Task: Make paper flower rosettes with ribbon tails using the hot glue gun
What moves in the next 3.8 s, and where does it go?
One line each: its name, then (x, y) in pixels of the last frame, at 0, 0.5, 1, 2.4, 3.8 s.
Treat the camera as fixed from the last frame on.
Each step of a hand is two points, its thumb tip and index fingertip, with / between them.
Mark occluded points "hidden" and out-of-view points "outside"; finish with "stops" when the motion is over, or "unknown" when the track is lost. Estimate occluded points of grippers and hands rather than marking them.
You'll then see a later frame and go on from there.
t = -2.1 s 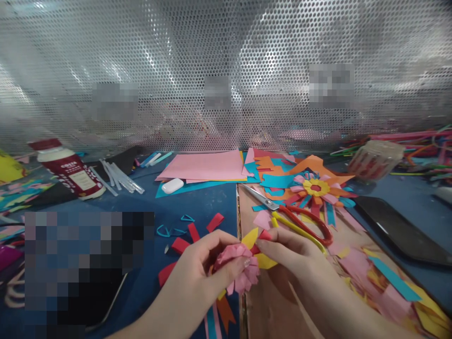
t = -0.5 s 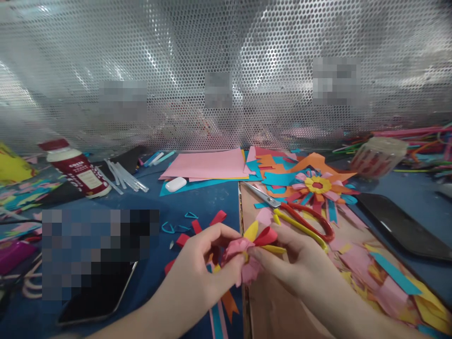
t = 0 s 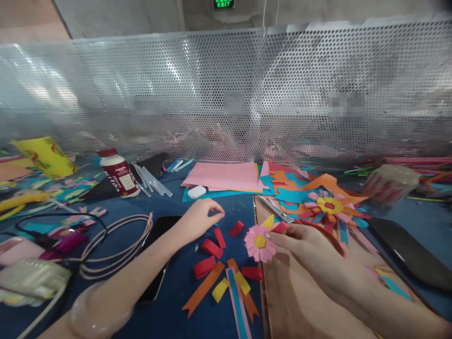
pink paper flower with yellow center: (261, 242) (237, 235) (230, 253) (230, 261) (230, 261)
red paper loop: (237, 229) (237, 229) (237, 229) (237, 229) (232, 238)
left hand: (224, 213)/(225, 215) (225, 215)/(227, 218) (225, 218)/(229, 222) (225, 244)/(225, 249) (221, 221)/(218, 223)
right hand: (267, 230)/(269, 240) (241, 227)/(240, 232) (233, 244)/(238, 243) (252, 234)/(248, 232) (236, 233)/(228, 233)

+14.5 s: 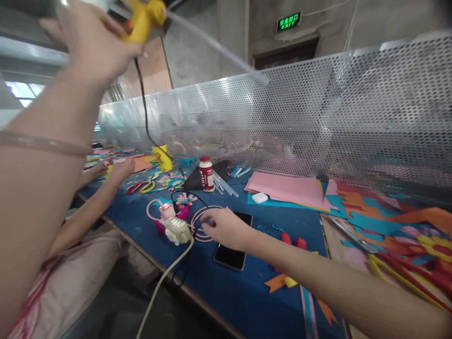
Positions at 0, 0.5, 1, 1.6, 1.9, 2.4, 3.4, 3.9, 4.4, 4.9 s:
red paper loop: (301, 244) (301, 244) (301, 244) (301, 244) (301, 244) (301, 244) (301, 244) (301, 241) (309, 231) (318, 239)
yellow hot glue gun: hidden hidden outside (267, 40) (276, 55) (337, 117) (444, 244) (443, 264) (415, 271) (404, 277)
right hand: (202, 225)/(199, 224) (226, 195)/(228, 188) (269, 139)/(269, 135) (264, 169)/(260, 167) (296, 182)/(289, 181) (318, 127)/(303, 134) (411, 258)/(384, 266) (418, 281)/(408, 302) (385, 284)/(406, 312) (383, 296)/(406, 313)

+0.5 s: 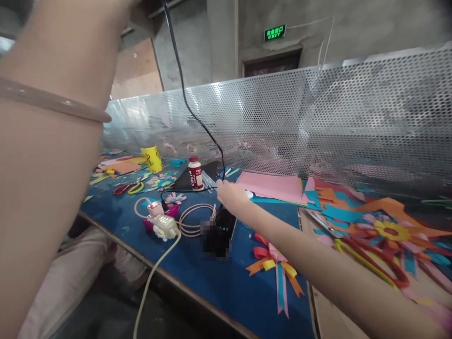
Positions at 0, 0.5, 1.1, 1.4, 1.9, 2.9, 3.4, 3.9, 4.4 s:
red paper loop: (280, 233) (280, 233) (280, 233) (280, 233) (280, 233) (280, 233) (279, 231) (284, 221) (290, 226)
yellow hot glue gun: hidden (207, 29) (231, 63) (240, 74) (290, 122) (369, 218) (374, 236) (357, 244) (352, 251)
right hand: (212, 192)/(215, 186) (249, 140)/(249, 137) (246, 168)/(243, 166) (273, 178)/(268, 178) (285, 130)/(275, 136) (352, 233)/(335, 242) (357, 251)/(353, 270) (336, 256)/(352, 278) (336, 268)/(354, 281)

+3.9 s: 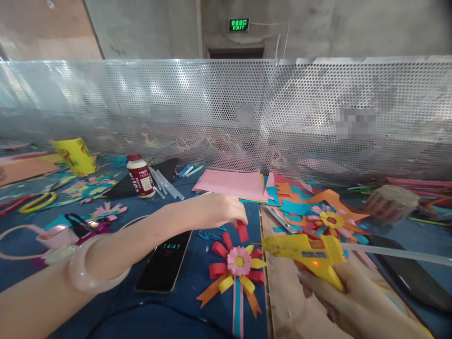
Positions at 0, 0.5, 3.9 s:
red paper loop: (242, 232) (248, 239) (99, 241)
yellow hot glue gun: (311, 254) (306, 258) (97, 203)
left hand: (239, 221)/(246, 228) (244, 230)/(251, 237) (85, 241)/(108, 228)
right hand: (293, 272)/(307, 291) (293, 281)/(308, 289) (105, 172)/(109, 177)

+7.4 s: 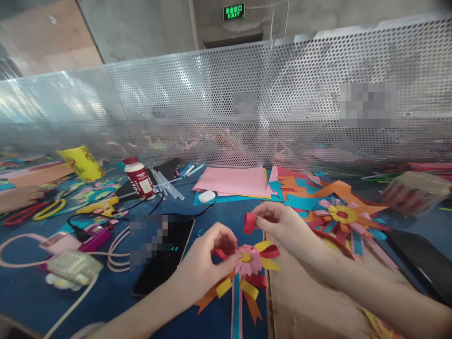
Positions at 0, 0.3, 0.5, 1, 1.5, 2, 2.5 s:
red paper loop: (250, 223) (251, 228) (250, 230) stops
right hand: (253, 219)/(252, 220) (254, 229)/(252, 224) (255, 230)/(250, 225) (253, 230)/(250, 227) (255, 233)/(251, 229) (252, 233)/(248, 231) (250, 230)/(245, 228)

